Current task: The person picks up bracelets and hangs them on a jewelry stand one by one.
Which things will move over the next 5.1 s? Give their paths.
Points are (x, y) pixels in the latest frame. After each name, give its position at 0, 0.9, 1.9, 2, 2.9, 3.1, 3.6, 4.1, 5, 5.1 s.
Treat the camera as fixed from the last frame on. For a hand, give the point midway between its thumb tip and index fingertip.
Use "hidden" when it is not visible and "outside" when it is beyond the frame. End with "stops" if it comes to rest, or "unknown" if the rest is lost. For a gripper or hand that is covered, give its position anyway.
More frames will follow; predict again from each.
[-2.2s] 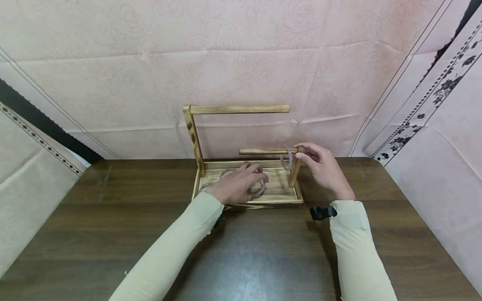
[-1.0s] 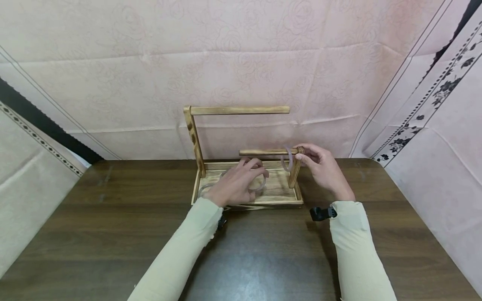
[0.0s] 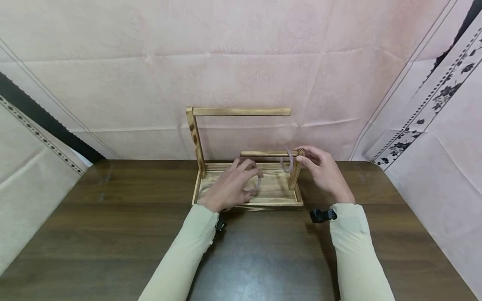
pale lilac bangle bracelet: (250, 184) (246, 183) (241, 181) (240, 181) (236, 176) (236, 176) (236, 172) (238, 167) (243, 165) (243, 165)
left hand: (259, 184) (252, 187) (244, 187) (243, 187) (239, 176) (239, 175) (240, 173) (242, 170) (246, 169) (247, 169)

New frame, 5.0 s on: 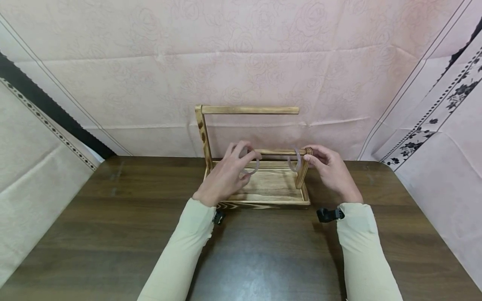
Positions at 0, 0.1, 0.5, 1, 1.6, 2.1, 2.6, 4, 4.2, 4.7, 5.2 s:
pale lilac bangle bracelet: (250, 163) (251, 163) (252, 163) (254, 162) (256, 163) (260, 163) (263, 162) (269, 161) (270, 161) stops
left hand: (253, 167) (254, 167) (256, 166) (258, 166) (260, 166) (264, 166) (267, 165) (273, 166) (273, 166) (276, 165) (277, 165)

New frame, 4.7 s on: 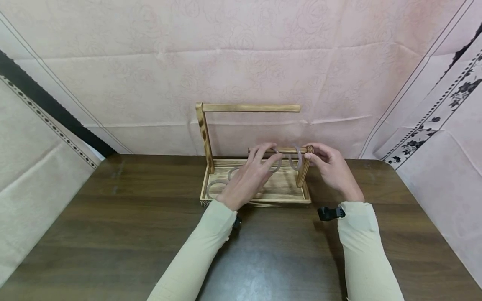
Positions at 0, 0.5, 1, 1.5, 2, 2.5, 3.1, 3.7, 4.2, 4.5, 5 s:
left hand: (277, 163) (278, 163) (280, 164) (280, 162) (264, 148) (235, 138) (214, 135) (202, 132) (207, 138) (211, 145) (210, 150)

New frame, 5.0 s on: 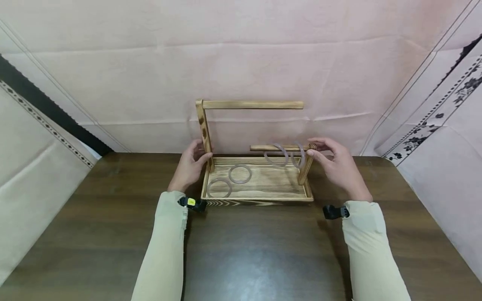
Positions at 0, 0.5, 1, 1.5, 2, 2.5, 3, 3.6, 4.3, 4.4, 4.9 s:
right hand: (307, 146) (305, 146) (299, 155) (280, 168) (263, 176) (252, 177) (245, 179) (240, 180) (236, 178) stops

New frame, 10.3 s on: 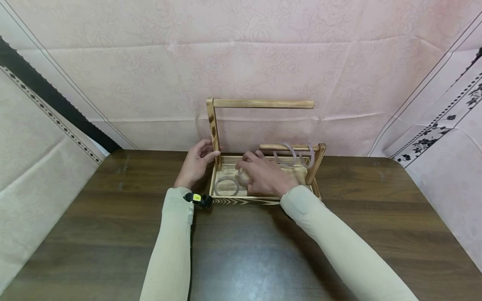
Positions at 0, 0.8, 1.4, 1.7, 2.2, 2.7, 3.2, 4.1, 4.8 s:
pale lilac bangle bracelet: (247, 176) (247, 176) (244, 176) (244, 177) (243, 174) (243, 169) (248, 161) (255, 150) (255, 143)
right hand: (240, 179) (239, 178) (236, 179) (235, 179) (232, 176) (232, 169) (237, 162) (244, 151) (246, 140)

